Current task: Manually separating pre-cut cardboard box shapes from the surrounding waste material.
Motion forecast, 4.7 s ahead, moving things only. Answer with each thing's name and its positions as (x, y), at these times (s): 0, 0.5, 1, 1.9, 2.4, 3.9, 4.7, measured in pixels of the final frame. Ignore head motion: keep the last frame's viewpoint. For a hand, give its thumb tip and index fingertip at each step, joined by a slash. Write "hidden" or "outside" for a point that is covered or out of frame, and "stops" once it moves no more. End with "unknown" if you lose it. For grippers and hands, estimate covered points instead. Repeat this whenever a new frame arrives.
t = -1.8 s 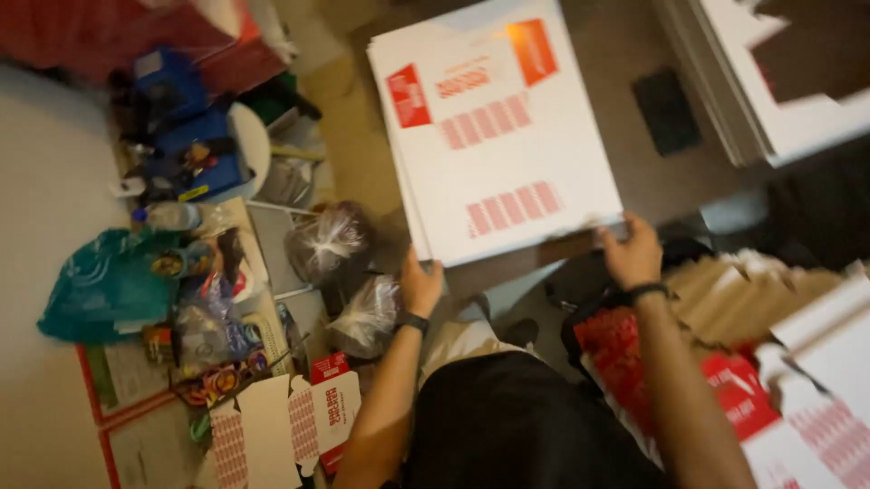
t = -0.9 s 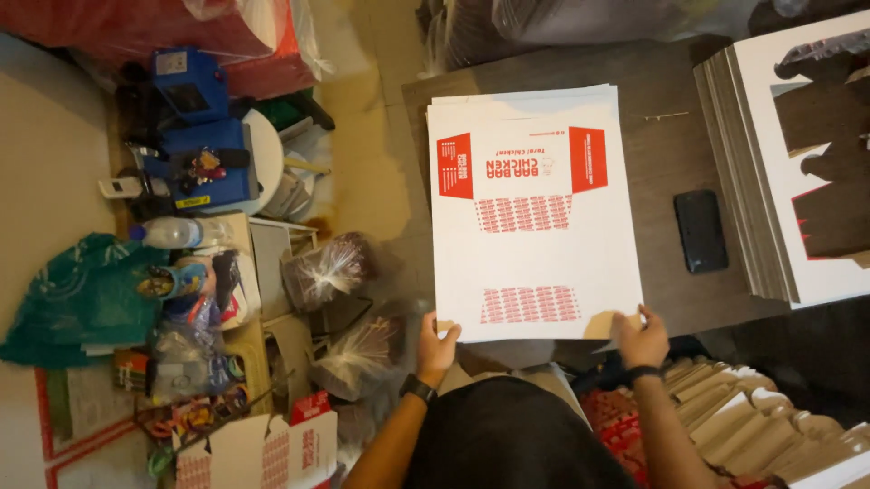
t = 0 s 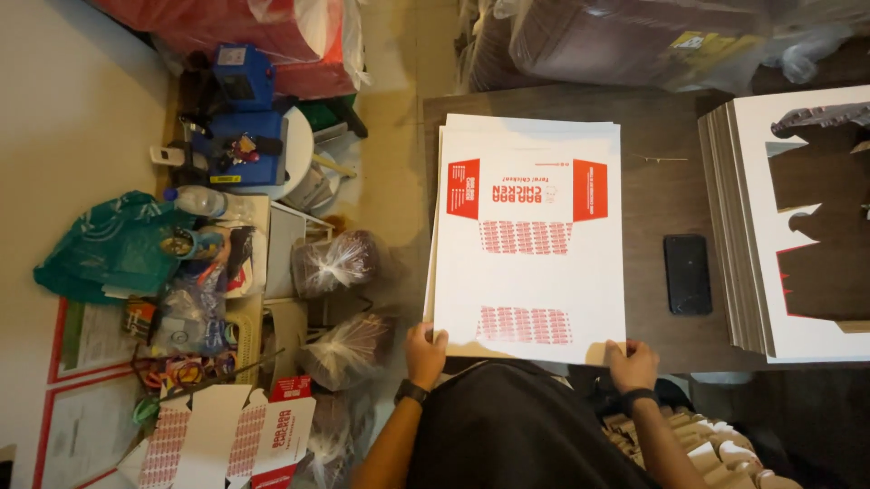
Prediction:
stack of printed cardboard sheets: (530, 240) (529, 241) (514, 294) (503, 314) (535, 338) (546, 393) (548, 375)
left hand: (448, 332)/(435, 328) (479, 299)/(469, 311) (394, 376)/(403, 346) (349, 356)/(365, 340) (370, 368)/(381, 340) (396, 432)/(406, 356) (369, 427)/(383, 401)
right hand: (608, 341)/(624, 346) (601, 345)/(612, 345) (639, 322)/(760, 311) (660, 347)/(647, 331) (698, 352)/(703, 332) (687, 415)/(657, 386) (743, 448)/(745, 425)

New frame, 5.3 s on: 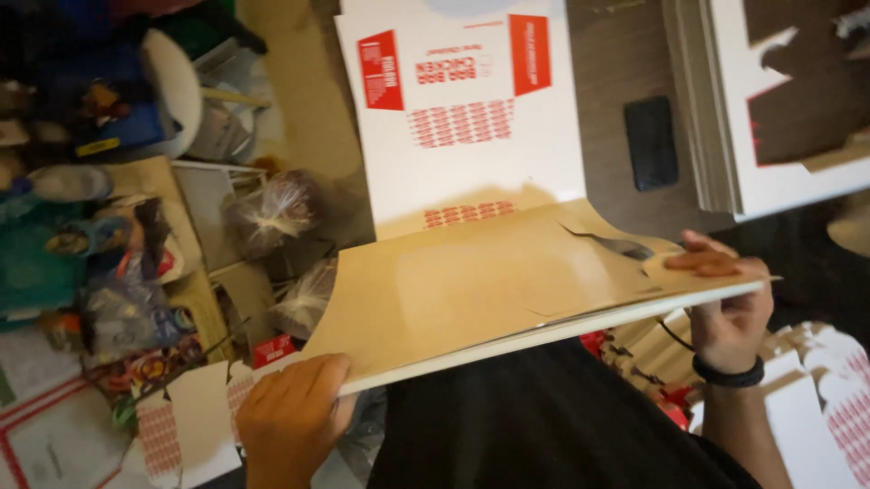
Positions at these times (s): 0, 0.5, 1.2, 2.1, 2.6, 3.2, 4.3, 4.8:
stack of printed cardboard sheets: (503, 296) (483, 286) (493, 299) (463, 152) (480, 124) (475, 113) (466, 119) (466, 116)
left hand: (333, 371)/(341, 369) (502, 338)/(470, 276) (426, 357)/(426, 371) (361, 165)/(356, 187) (389, 122)/(374, 127) (370, 56)/(348, 48) (377, 16)/(384, 5) (399, 8)/outside
right hand: (702, 290)/(714, 278) (697, 245)/(712, 233) (715, 265)/(750, 232) (543, 199)/(571, 199) (550, 156)/(573, 165) (553, 148)/(576, 157) (566, 175)/(570, 187) (567, 164)/(564, 176)

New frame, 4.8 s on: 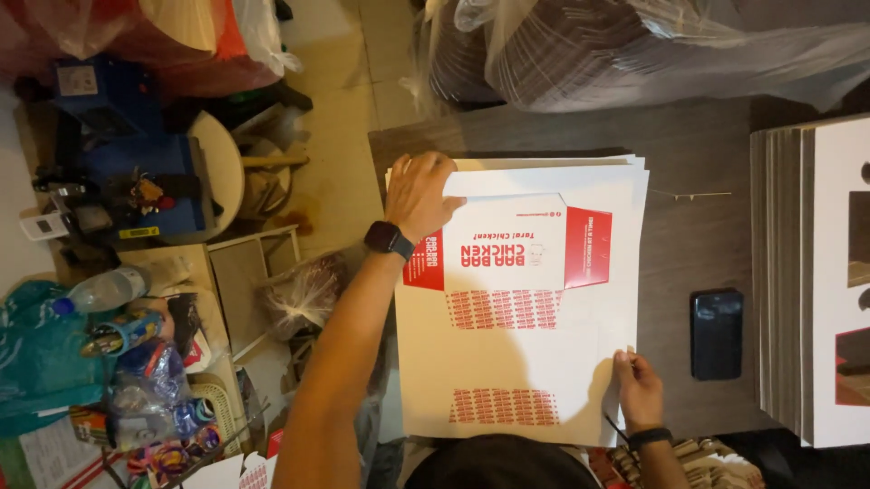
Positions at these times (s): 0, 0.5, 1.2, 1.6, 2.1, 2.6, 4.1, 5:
stack of printed cardboard sheets: (519, 302) (519, 295) (523, 297) (520, 308) (519, 317) (518, 325) (535, 349) (537, 365)
left hand: (463, 199)/(450, 175) (467, 192)/(448, 166) (437, 410)/(411, 386) (450, 444)/(427, 405) (446, 439)/(427, 402) (447, 448)/(432, 413) (466, 439)/(464, 407) outside/(479, 460)
right hand: (621, 354)/(614, 358) (635, 338)/(628, 347) (628, 358)/(637, 347) (596, 404)/(628, 390) (597, 419)/(636, 388) (598, 427)/(637, 395) (591, 413)/(616, 389) (636, 425)/(655, 400)

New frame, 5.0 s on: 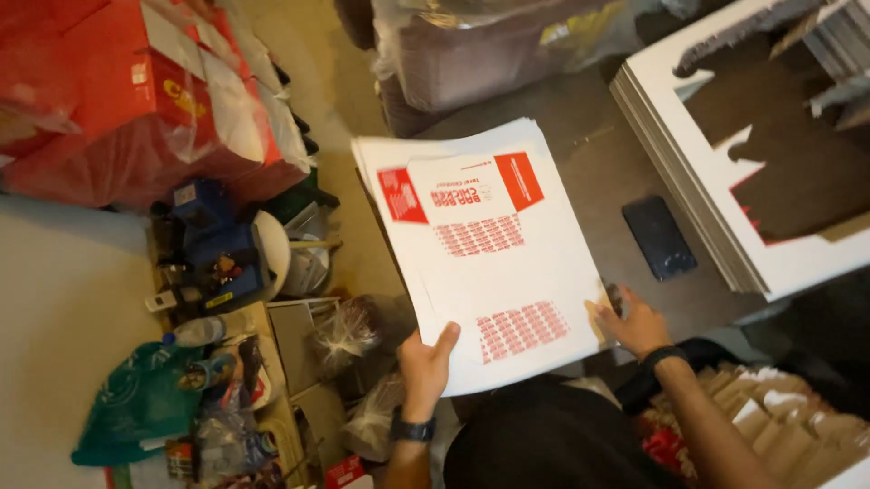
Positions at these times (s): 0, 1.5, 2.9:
stack of printed cardboard sheets: (483, 255) (483, 357) (496, 354)
left hand: (454, 327)/(445, 322) (334, 412)/(283, 386) (450, 380)/(429, 356)
right hand: (598, 307)/(618, 291) (644, 338)/(664, 282) (618, 321)/(641, 313)

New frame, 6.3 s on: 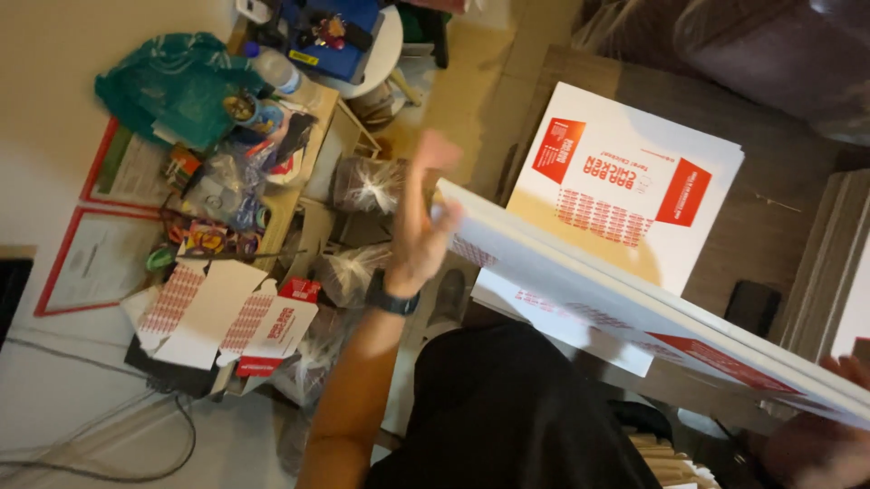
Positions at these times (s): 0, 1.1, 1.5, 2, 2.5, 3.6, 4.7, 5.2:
stack of printed cardboard sheets: (632, 310) (725, 215) (661, 231) (655, 292) (663, 295) (763, 301) (738, 341) (723, 324)
left hand: (465, 205)/(458, 152) (583, 289)/(524, 274) (480, 228)/(467, 209) (508, 249)/(485, 204) (512, 258)/(485, 176) (643, 214)/(647, 212) (650, 216)/(668, 211) (672, 235)/(684, 222)

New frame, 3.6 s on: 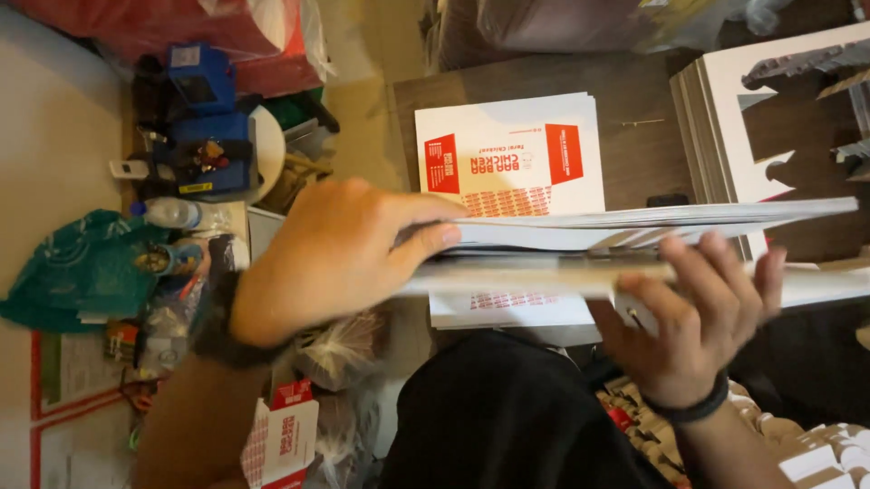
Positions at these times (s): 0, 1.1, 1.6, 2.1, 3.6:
stack of printed cardboard sheets: (585, 251) (578, 295) (567, 284) (560, 275) (562, 291)
single printed cardboard sheet: hidden (579, 256) (573, 257) (574, 234) (588, 283)
left hand: (451, 230)/(467, 221) (463, 227)/(469, 218) (484, 235)/(480, 223) (483, 238)/(478, 221) (490, 329)/(471, 273)
right hand: (595, 277)/(628, 282) (640, 377)/(608, 338) (626, 369)/(604, 297) (629, 358)/(605, 286) (616, 329)/(614, 334)

